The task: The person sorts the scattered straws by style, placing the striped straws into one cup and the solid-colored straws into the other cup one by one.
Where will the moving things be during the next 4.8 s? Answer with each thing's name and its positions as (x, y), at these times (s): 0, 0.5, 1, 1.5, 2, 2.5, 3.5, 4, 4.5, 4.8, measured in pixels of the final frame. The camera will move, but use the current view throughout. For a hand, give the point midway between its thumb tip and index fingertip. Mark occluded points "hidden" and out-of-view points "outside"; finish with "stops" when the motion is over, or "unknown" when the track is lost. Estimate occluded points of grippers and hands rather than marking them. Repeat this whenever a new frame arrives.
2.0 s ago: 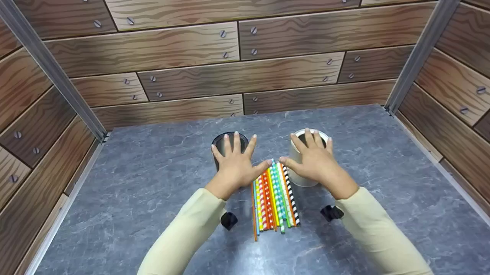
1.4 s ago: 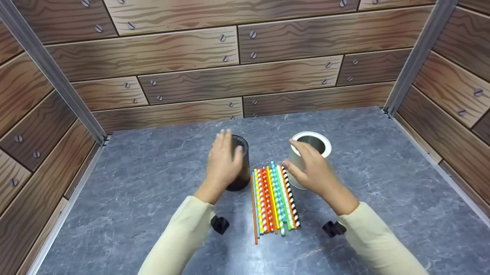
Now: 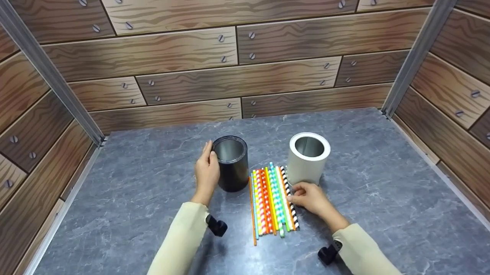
black and white striped straw: (290, 197) (290, 198) (291, 197) (292, 197) (291, 197) (288, 192) (282, 167) (282, 153) (281, 138) (276, 132)
right hand: (296, 196) (294, 198) (295, 199) (296, 198) (296, 198) (292, 194) (289, 169) (288, 156) (286, 145) (281, 140)

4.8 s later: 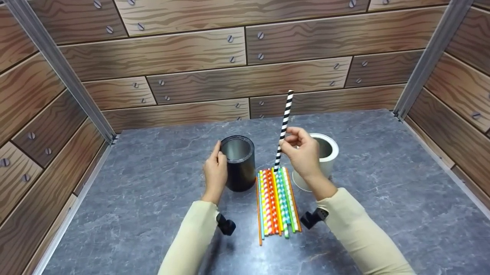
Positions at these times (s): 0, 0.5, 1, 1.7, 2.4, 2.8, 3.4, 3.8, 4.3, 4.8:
black and white striped straw: (283, 132) (273, 128) (265, 124) (257, 125) (251, 138) (243, 149) (247, 150) stops
right hand: (288, 141) (278, 136) (269, 133) (262, 135) (257, 146) (257, 147) (265, 148) (279, 154) (290, 173) (295, 191)

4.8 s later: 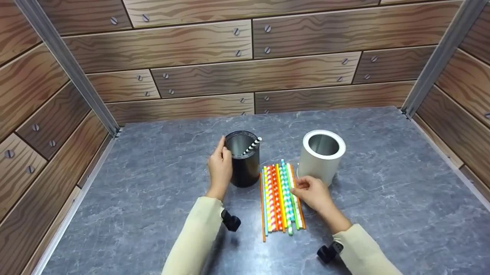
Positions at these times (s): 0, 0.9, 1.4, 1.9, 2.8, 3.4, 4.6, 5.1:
pale green and white patterned straw: (295, 196) (292, 195) (292, 194) (294, 193) (294, 191) (290, 185) (284, 144) (276, 132)
right hand: (299, 188) (296, 193) (299, 196) (299, 194) (298, 187) (297, 181) (291, 147) (282, 138)

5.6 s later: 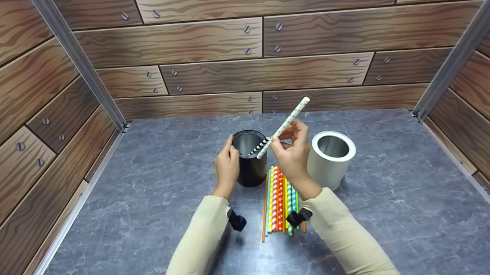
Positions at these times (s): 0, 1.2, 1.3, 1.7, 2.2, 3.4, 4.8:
pale green and white patterned straw: (283, 128) (275, 133) (276, 133) (261, 145) stops
right hand: (287, 134) (282, 139) (281, 140) (280, 141) (287, 143) (299, 171) (297, 190)

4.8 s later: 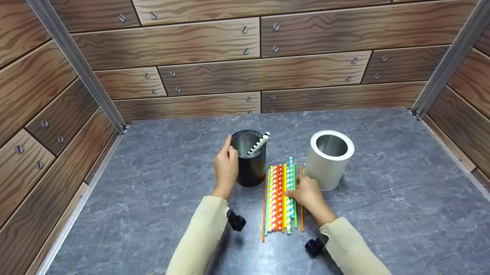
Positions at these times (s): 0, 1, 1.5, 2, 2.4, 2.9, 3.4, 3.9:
blue and white striped straw: (292, 188) (294, 185) (293, 184) (292, 179) (290, 173) (290, 164) (287, 151) (289, 131)
right hand: (296, 189) (297, 187) (297, 185) (296, 180) (295, 175) (294, 168) (291, 156) (289, 142)

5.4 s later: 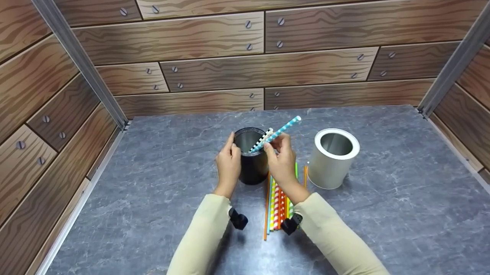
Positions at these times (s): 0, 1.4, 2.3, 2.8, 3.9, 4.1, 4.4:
blue and white striped straw: (276, 134) (261, 144) stops
green and white striped straw: (291, 204) (291, 204) (291, 204) (291, 197) stops
right hand: (275, 144) (279, 146) (296, 176) (294, 183) (295, 178) stops

